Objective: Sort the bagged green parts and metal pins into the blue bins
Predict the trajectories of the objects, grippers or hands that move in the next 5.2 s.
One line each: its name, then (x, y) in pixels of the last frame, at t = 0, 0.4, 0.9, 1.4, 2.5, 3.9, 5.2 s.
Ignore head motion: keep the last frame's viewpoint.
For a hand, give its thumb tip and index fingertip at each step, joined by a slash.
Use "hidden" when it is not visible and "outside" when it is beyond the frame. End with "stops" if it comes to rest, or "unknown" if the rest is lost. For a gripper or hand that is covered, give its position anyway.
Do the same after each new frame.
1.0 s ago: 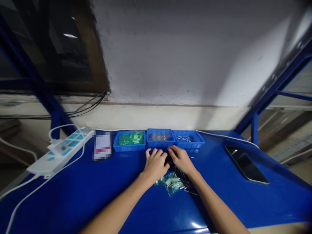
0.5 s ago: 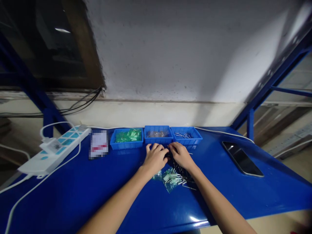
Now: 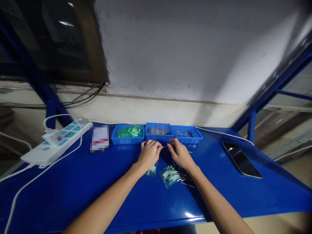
small clear bag of metal parts: hidden hidden hidden hidden hidden (145, 157) (155, 143)
left hand: (161, 147)/(161, 149) (163, 148)/(163, 148) (160, 144)/(160, 148) (160, 143)/(160, 149) (162, 145)/(165, 145) (144, 157)/(147, 151) (151, 151)/(157, 152)
right hand: (168, 146)/(168, 143) (168, 147)/(168, 152) (167, 148)/(165, 149) (166, 149)/(164, 150) (169, 141)/(167, 149) (172, 138)/(172, 125) (160, 145)/(162, 138)

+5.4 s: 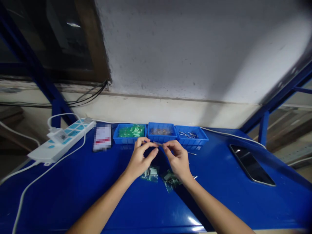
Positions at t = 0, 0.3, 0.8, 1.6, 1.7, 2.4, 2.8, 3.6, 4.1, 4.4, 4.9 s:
small bag of green parts: (151, 174) (151, 174) (151, 174) (155, 158) (157, 153) (160, 147) (154, 144) (138, 131) (138, 132) (135, 131) hidden
small clear bag of metal parts: (159, 145) (159, 144) (183, 133) hidden hidden hidden hidden hidden hidden hidden hidden
left hand: (155, 149)/(157, 147) (153, 147)/(155, 147) (157, 164)/(160, 157) (159, 159)/(161, 164) (158, 159)/(163, 163) (153, 150)/(159, 148) (152, 143)/(154, 146) (136, 129)/(139, 127) (132, 132)/(136, 130) (122, 134)/(125, 133) (129, 134)/(126, 126)
right hand: (165, 147)/(163, 147) (164, 149)/(160, 148) (188, 137)/(188, 133) (158, 147)/(155, 146) (159, 149)/(159, 140) (164, 143)/(158, 150) (162, 155)/(151, 147) (165, 148)/(161, 144) (163, 149)/(160, 147) (162, 150)/(159, 148) (173, 177)/(165, 164)

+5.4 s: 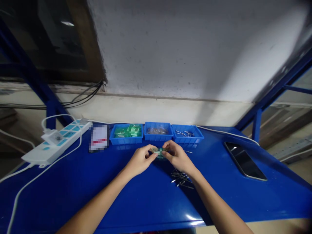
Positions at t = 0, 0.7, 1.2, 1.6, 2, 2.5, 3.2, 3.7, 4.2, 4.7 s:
small bag of green parts: (159, 153) (158, 148) (158, 146) (160, 145) (155, 148) (134, 130) (135, 130) hidden hidden hidden
left hand: (158, 153)/(159, 151) (151, 151)/(158, 149) (153, 147)/(154, 148) (153, 153)/(159, 152) (154, 148)/(155, 146) (133, 128)/(135, 128) (151, 139)/(153, 136) (162, 145)/(161, 143) (158, 144)/(158, 148) (159, 143)/(161, 149)
right hand: (164, 151)/(163, 149) (161, 146)/(159, 143) (160, 155)/(157, 154) (161, 147)/(157, 148) (164, 154)/(153, 147) (163, 147)/(160, 144) (179, 146)/(178, 146) (168, 148)/(167, 147) (166, 147)/(165, 148) (171, 143)/(170, 148)

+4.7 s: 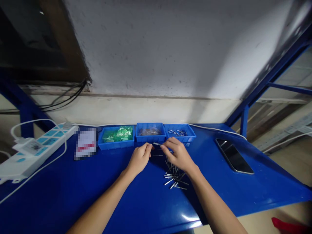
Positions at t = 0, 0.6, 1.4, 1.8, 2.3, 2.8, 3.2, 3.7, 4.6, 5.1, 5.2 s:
metal pin: (158, 155) (156, 150) (158, 147) (166, 138) hidden hidden hidden hidden hidden hidden hidden
metal pin: hidden hidden hidden (160, 153) (158, 146) (181, 132) hidden hidden hidden hidden hidden
metal pin: hidden hidden hidden hidden hidden hidden hidden (164, 146) (156, 147) (174, 133) hidden
left hand: (151, 145)/(153, 151) (152, 149)/(154, 151) (154, 146)/(156, 149) (156, 151)/(158, 152) (155, 146)/(156, 148) (170, 148)/(167, 148) (162, 147)/(164, 147) (160, 146)/(160, 147) (153, 145)/(154, 150) (166, 164)/(166, 165) (160, 159)/(162, 160)
right hand: (163, 145)/(163, 150) (158, 153)/(155, 150) (163, 145)/(162, 148) (166, 142)/(166, 138) (162, 145)/(161, 148) (183, 133)/(184, 131) (170, 139)/(168, 137) (167, 143)/(166, 141) (159, 149)/(158, 149) (176, 136)/(174, 135) (172, 141)/(170, 141)

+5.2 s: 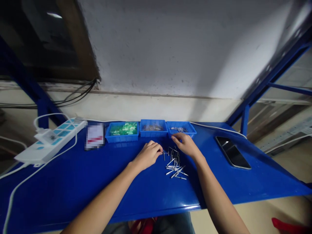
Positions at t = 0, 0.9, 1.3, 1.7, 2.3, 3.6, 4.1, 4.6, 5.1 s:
metal pin: (164, 155) (156, 144) (158, 142) (174, 130) hidden hidden hidden hidden hidden
metal pin: hidden hidden (158, 158) (159, 157) (155, 145) hidden hidden hidden hidden
metal pin: hidden hidden hidden hidden hidden (154, 145) (157, 144) (160, 137) hidden
left hand: (162, 152)/(163, 153) (153, 142)/(155, 141) (155, 142)/(158, 146) (153, 153)/(154, 155) (151, 141)/(151, 147) (151, 143)/(153, 145) (154, 142)/(156, 142) (154, 139)/(155, 145) (166, 152)/(172, 152)
right hand: (173, 136)/(171, 137) (160, 145)/(159, 145) (161, 143)/(159, 144) (174, 133)/(174, 129) (159, 145)/(158, 147) (158, 148)/(157, 148) (160, 144)/(159, 144) (167, 138)/(166, 139) (170, 151)/(172, 139)

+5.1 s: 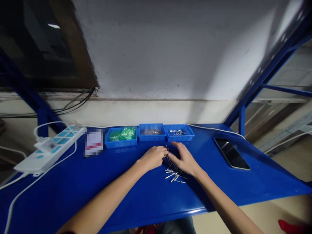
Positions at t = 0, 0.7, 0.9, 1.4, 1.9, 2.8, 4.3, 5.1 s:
pile of metal pins: (174, 171) (154, 164) (154, 164) (157, 165) stops
metal pin: hidden hidden (147, 154) (150, 150) (161, 139) hidden hidden hidden
left hand: (165, 155)/(171, 155) (142, 153)/(146, 150) (142, 152)/(144, 155) (147, 150)/(149, 147) (149, 151)/(150, 150) (149, 150)/(150, 154) (151, 153)/(153, 155) (149, 149)/(149, 158)
right hand: (169, 154)/(170, 142) (146, 157)/(146, 150) (150, 155)/(148, 151) (154, 151)/(153, 152) (164, 140)/(164, 141) (155, 153)/(154, 153) stops

